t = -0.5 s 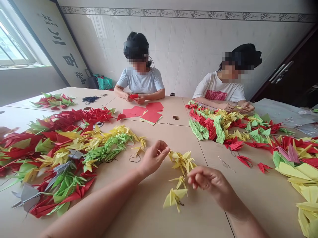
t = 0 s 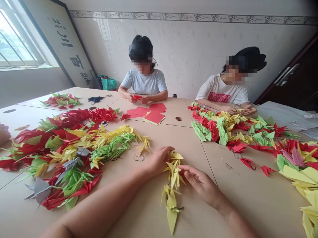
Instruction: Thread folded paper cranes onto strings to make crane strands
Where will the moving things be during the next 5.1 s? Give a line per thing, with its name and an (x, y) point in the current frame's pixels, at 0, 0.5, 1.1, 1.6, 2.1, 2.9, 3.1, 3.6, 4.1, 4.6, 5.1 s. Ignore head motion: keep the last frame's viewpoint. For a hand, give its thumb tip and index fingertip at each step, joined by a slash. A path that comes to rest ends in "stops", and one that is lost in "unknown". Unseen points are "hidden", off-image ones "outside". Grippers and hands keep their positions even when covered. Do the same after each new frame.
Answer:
yellow paper crane strand: (173, 185) (172, 184) (170, 170) (167, 170) (165, 167) (164, 169) stops
left hand: (171, 162)/(176, 151) (171, 148)/(169, 150) (172, 150)/(173, 144) (172, 151)/(177, 147) (169, 148)/(173, 147) (167, 145)/(170, 149) (165, 141)/(170, 149) (165, 141)/(172, 150) (171, 145)/(175, 149) (170, 146)/(172, 149) (171, 148)/(173, 152)
right hand: (186, 172)/(178, 167) (174, 154)/(173, 147) (180, 143)/(177, 140) (181, 142)/(178, 141) (184, 140)/(181, 139) (187, 139)/(186, 140) (187, 142)/(186, 142) (187, 149)/(181, 141) (178, 148)/(176, 144) (180, 147)/(176, 145) (184, 143)/(183, 145)

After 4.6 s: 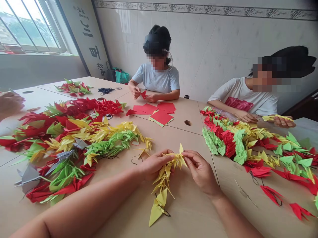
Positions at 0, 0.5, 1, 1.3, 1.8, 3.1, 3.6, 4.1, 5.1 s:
yellow paper crane strand: (163, 180) (162, 182) (162, 179) (162, 180) (160, 182) (161, 185) (161, 183) (163, 181) (171, 180)
left hand: (174, 155)/(175, 158) (175, 158)/(176, 162) (174, 154)/(174, 157) (175, 156)/(176, 159) (175, 156)/(174, 158) (177, 159)/(178, 159) (178, 164)/(177, 153) (175, 156)/(179, 150) (172, 172)/(178, 150)
right hand: (186, 158)/(181, 155) (192, 154)/(189, 155) (183, 163)/(179, 155) (183, 161)/(181, 157) (195, 161)/(187, 155) (178, 168)/(174, 162) (188, 159)/(184, 158) (178, 169)/(172, 168) (180, 166)/(174, 165)

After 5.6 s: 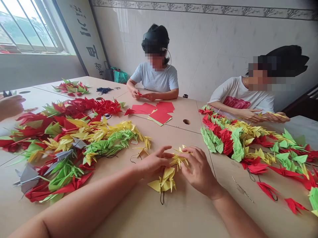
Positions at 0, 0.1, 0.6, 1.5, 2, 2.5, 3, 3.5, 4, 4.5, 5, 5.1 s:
yellow paper crane strand: (168, 175) (167, 174) (168, 172) (172, 165) (172, 162) (171, 166) (176, 163) (180, 157) (182, 155) (182, 154) (181, 164) (176, 166)
left hand: (173, 166)/(174, 148) (173, 164)/(173, 148) (171, 156)/(174, 146) (175, 163)/(176, 145) (173, 163)/(172, 142) (172, 156)/(175, 145) (171, 172)/(178, 146) (170, 167)/(175, 146) (173, 161)/(175, 147) (175, 164)/(175, 146) (177, 163)/(179, 157) (173, 159)/(175, 151)
right hand: (184, 163)/(178, 158) (179, 170)/(172, 164) (172, 171)/(170, 173) (181, 160)/(180, 164) (185, 163)/(178, 157) (180, 169)/(171, 170) (183, 164)/(176, 166) (191, 158)/(183, 157) (176, 166)/(173, 167) (184, 156)/(184, 160) (196, 148)/(193, 143) (190, 152)/(186, 148)

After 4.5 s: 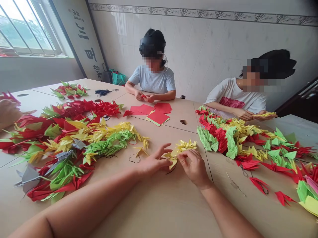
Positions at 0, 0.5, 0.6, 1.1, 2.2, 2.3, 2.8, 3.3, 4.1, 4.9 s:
yellow paper crane strand: (179, 153) (178, 162) (173, 165) (172, 171) (172, 172) (172, 171) (174, 166) (175, 165) (169, 164) (168, 165)
left hand: (172, 162)/(172, 145) (173, 160)/(176, 155) (170, 156)/(172, 149) (177, 178)/(181, 167) (147, 146)/(148, 138) (153, 161)/(154, 147) (154, 156)/(160, 150) (162, 161)/(171, 152) (167, 171)/(176, 157) (169, 170)/(171, 159)
right hand: (180, 154)/(181, 158) (192, 147)/(190, 142) (186, 150)/(183, 147) (182, 155)/(181, 149) (196, 170)/(195, 169) (196, 173)/(194, 163) (194, 174)/(192, 171) (189, 175)/(186, 166) (182, 180)/(178, 173) (189, 178)/(185, 175)

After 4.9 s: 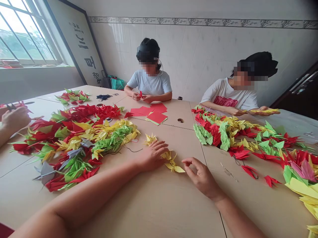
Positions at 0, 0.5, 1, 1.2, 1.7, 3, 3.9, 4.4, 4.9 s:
yellow paper crane strand: (167, 158) (168, 158) (168, 156) (167, 155) (168, 157) (170, 160) (174, 162) stops
left hand: (168, 161)/(170, 152) (169, 163)/(170, 150) (168, 162)/(169, 158) (177, 183)/(179, 176) (180, 194)/(185, 177) (167, 158)/(168, 142) (163, 151)/(163, 136) (157, 141)/(157, 132) (162, 148)/(160, 137)
right hand: (186, 166)/(182, 164) (184, 169)/(179, 170) (189, 164)/(182, 164) (188, 163)/(182, 162) (187, 167)/(181, 167) stops

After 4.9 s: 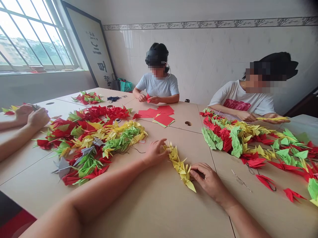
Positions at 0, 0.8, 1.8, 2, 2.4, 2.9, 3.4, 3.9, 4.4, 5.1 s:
yellow paper crane strand: (180, 167) (182, 176) (168, 167) (169, 167) (168, 166) (168, 167) (169, 168) (170, 169) stops
left hand: (169, 150)/(168, 139) (170, 146)/(171, 139) (169, 142)/(173, 137) (170, 146)/(173, 138) (171, 144)/(173, 139) (172, 144)/(174, 140) (173, 146)/(173, 145) (173, 151)/(176, 147) (173, 145)/(173, 144) (174, 145)/(172, 143)
right hand: (191, 171)/(189, 171) (196, 169)/(191, 172) (171, 147)/(172, 145) (173, 146)/(173, 148) (171, 149)/(171, 150) (174, 145)/(173, 149) (182, 141)/(182, 145) (184, 141)/(185, 143) (182, 142)/(183, 144) (176, 145)/(175, 148)

